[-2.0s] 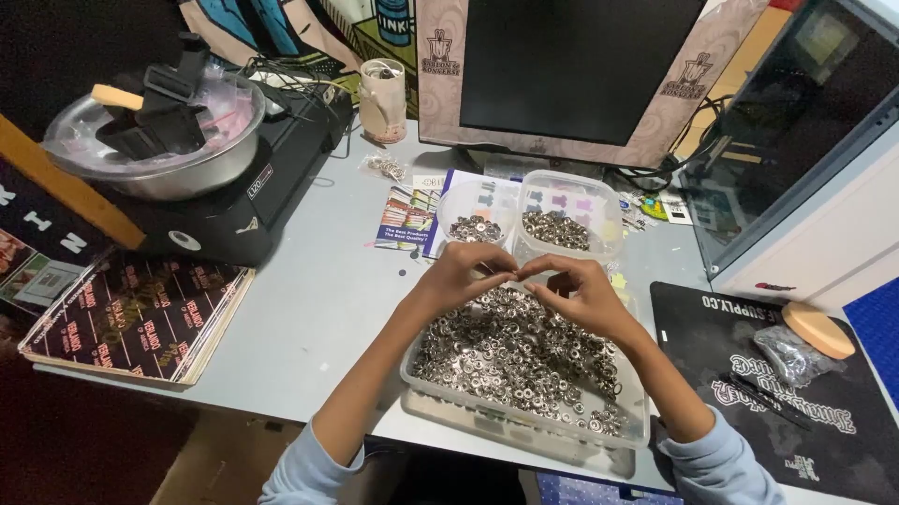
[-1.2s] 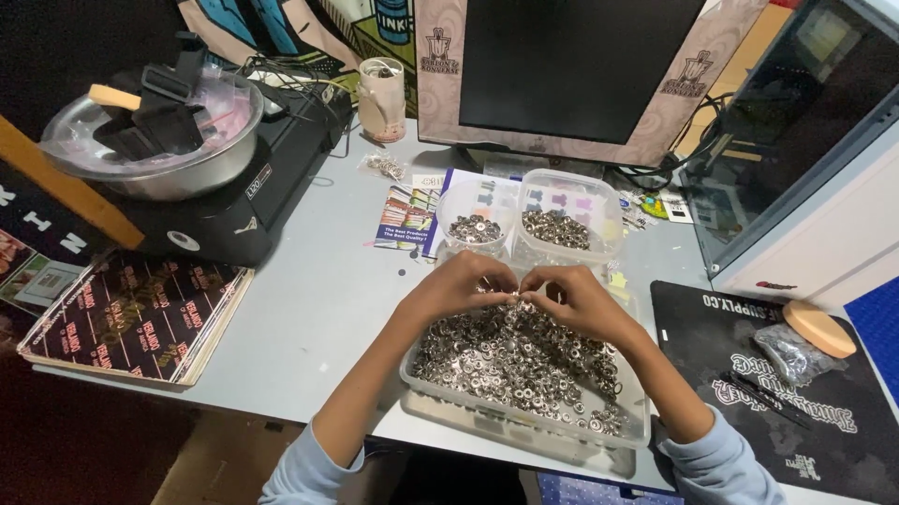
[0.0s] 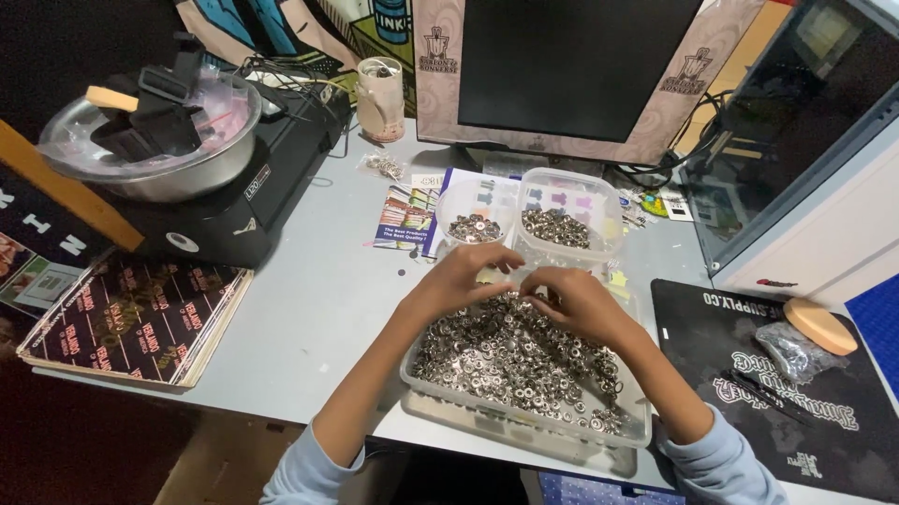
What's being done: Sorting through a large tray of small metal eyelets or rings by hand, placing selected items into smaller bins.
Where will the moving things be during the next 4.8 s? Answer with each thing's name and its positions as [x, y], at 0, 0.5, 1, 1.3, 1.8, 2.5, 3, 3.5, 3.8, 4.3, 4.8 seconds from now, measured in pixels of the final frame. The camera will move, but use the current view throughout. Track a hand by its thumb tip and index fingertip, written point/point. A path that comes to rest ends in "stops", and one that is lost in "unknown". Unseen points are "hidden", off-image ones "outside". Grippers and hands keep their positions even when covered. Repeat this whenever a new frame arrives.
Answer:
left hand: [511, 287]/[521, 266] [509, 281]/[519, 265] [478, 241]/[490, 222] [497, 259]/[509, 252] [517, 296]/[521, 290] [511, 277]/[512, 270] [507, 301]/[512, 293] [505, 268]/[509, 263] [466, 219]/[466, 189] [507, 279]/[517, 270] [517, 300]/[523, 284]
right hand: [529, 302]/[522, 296] [527, 292]/[520, 282] [526, 339]/[518, 328] [535, 301]/[525, 291] [528, 301]/[520, 303] [518, 310]/[515, 304] [534, 304]/[522, 298] [538, 292]/[527, 281] [551, 296]/[542, 296] [527, 327]/[527, 322] [526, 301]/[516, 293]

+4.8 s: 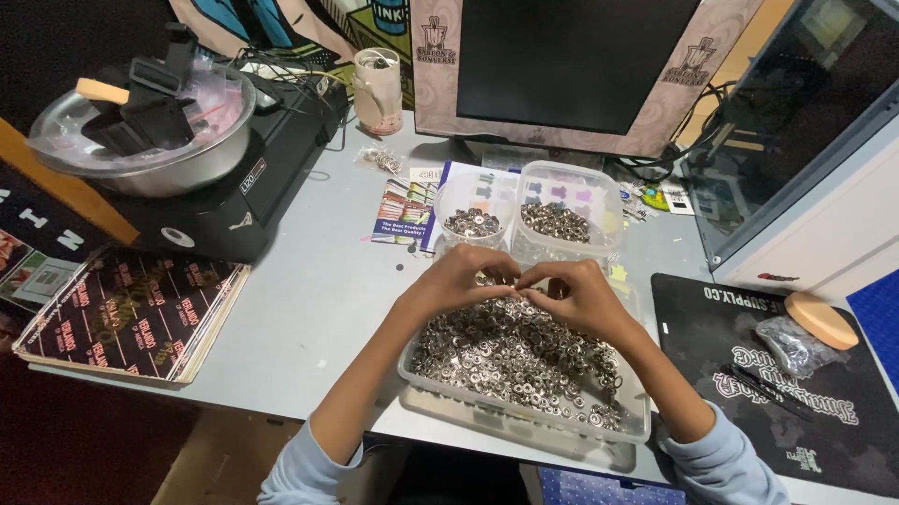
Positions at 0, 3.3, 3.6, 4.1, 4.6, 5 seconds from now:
left hand: [515, 295]/[522, 279] outside [484, 414]/[483, 409] [500, 393]/[502, 372] [511, 385]/[514, 381] [506, 383]/[504, 373]
right hand: [525, 297]/[515, 289] [531, 380]/[527, 372] [530, 374]/[524, 371] [522, 387]/[516, 376] [563, 257]/[559, 258] [556, 248]/[555, 236]

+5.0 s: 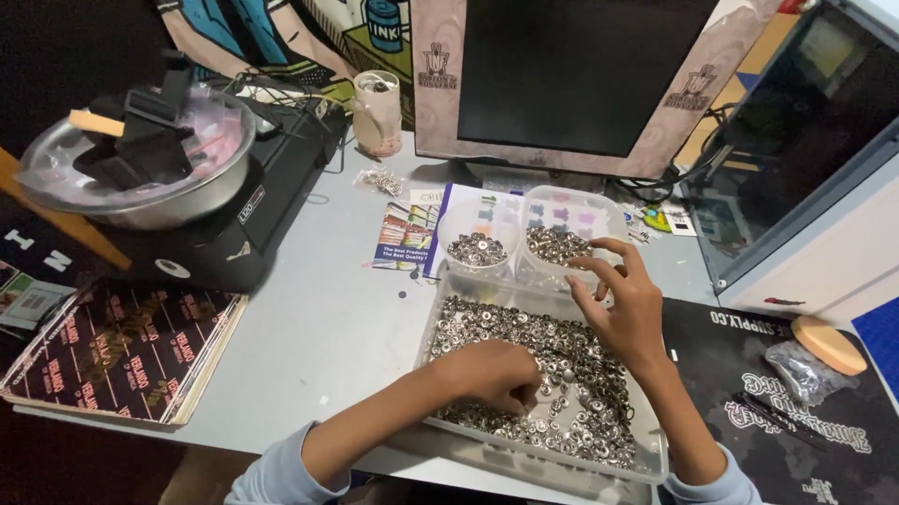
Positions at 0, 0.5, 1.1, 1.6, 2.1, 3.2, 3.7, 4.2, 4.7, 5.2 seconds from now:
left hand: [520, 417]/[518, 406] [537, 342]/[539, 331] [544, 312]/[549, 295] [501, 259]/[505, 236] [518, 324]/[530, 321] [525, 331]/[537, 327] [525, 353]/[530, 345] [520, 380]/[520, 371] [522, 379]/[521, 373] [522, 351]/[533, 339]
right hand: [570, 278]/[570, 265] [551, 311]/[540, 305] [536, 379]/[533, 362] [539, 381]/[530, 363] [540, 388]/[538, 370] [555, 311]/[549, 298] [582, 290]/[567, 281] [581, 289]/[570, 273] [561, 318]/[546, 313] [549, 332]/[539, 322]

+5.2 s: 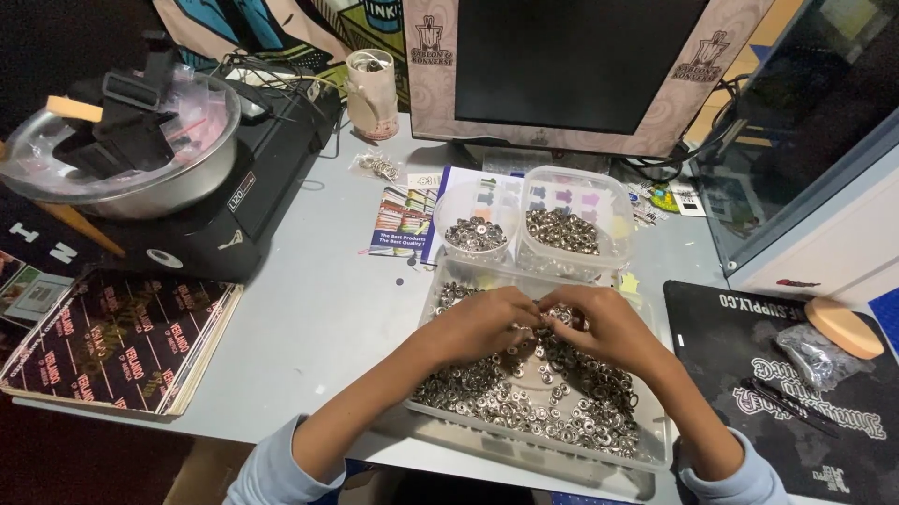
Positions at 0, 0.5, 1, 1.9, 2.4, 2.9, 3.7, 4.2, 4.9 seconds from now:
left hand: [521, 341]/[532, 329] [522, 311]/[541, 298] [519, 313]/[530, 305] [514, 431]/[469, 387] [525, 401]/[535, 353] [512, 317]/[518, 309] [522, 316]/[514, 312] [530, 302]/[536, 286] [481, 240]/[496, 230]
right hand: [548, 321]/[538, 311] [553, 306]/[539, 289] [588, 264]/[574, 252] [576, 417]/[572, 391] [528, 375]/[520, 367] [530, 306]/[523, 310] [550, 326]/[545, 318] [537, 300]/[534, 291] [533, 351]/[530, 334]

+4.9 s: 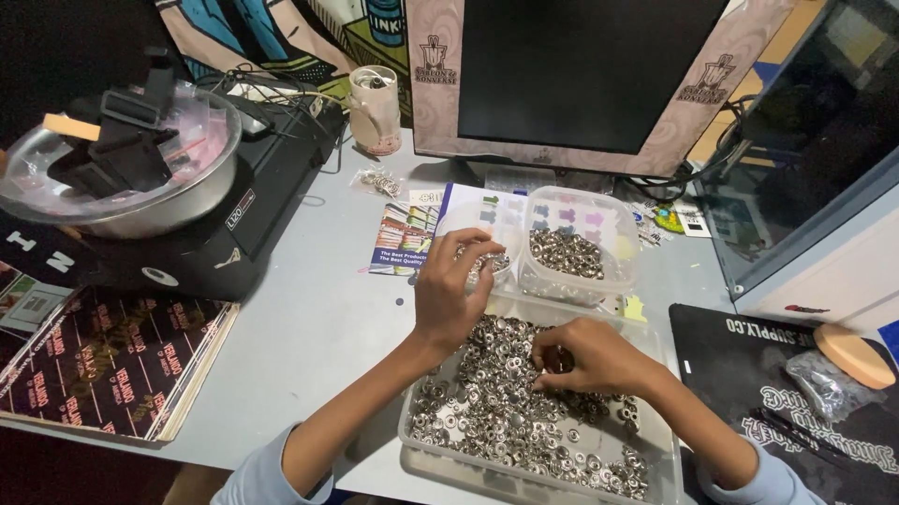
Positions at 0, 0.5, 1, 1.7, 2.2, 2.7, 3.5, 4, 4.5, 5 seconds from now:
left hand: [484, 264]/[499, 254] [527, 305]/[534, 291] [524, 308]/[534, 301] [506, 285]/[518, 282] [515, 295]/[527, 293] [516, 294]/[528, 295] [535, 325]/[548, 308] [493, 270]/[501, 264] [506, 283]/[515, 278] [537, 324]/[547, 301]
right hand: [536, 379]/[533, 360] [534, 340]/[532, 330] [544, 328]/[544, 320] [541, 385]/[517, 376] [546, 382]/[517, 365] [547, 365]/[526, 356] [544, 323]/[557, 307] [523, 360]/[505, 324] [543, 365]/[527, 353] [546, 330]/[538, 313]

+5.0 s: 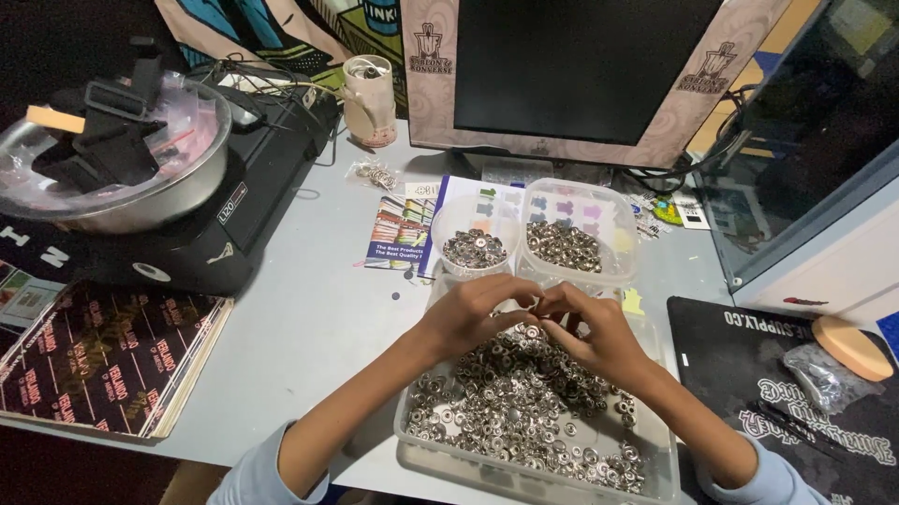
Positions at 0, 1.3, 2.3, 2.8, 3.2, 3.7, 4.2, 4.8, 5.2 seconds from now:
small round clear plastic tub of eyelets: [473, 234] [473, 234] [443, 229] [465, 227] [472, 224] [477, 220] [477, 223] [471, 229] [471, 229]
left hand: [534, 318]/[544, 295] [468, 273]/[461, 251] [419, 198]/[396, 204] [466, 237]/[431, 231] [473, 244]/[438, 235] [480, 254]/[442, 245] [478, 259]/[442, 249] [505, 268]/[476, 225] [530, 326]/[535, 306]
right hand: [543, 324]/[535, 307] [543, 357]/[529, 346] [535, 358]/[513, 343] [542, 330]/[528, 318] [587, 265]/[588, 256] [579, 273]/[573, 269] [522, 380]/[512, 346] [529, 327]/[526, 318] [536, 326]/[527, 316]

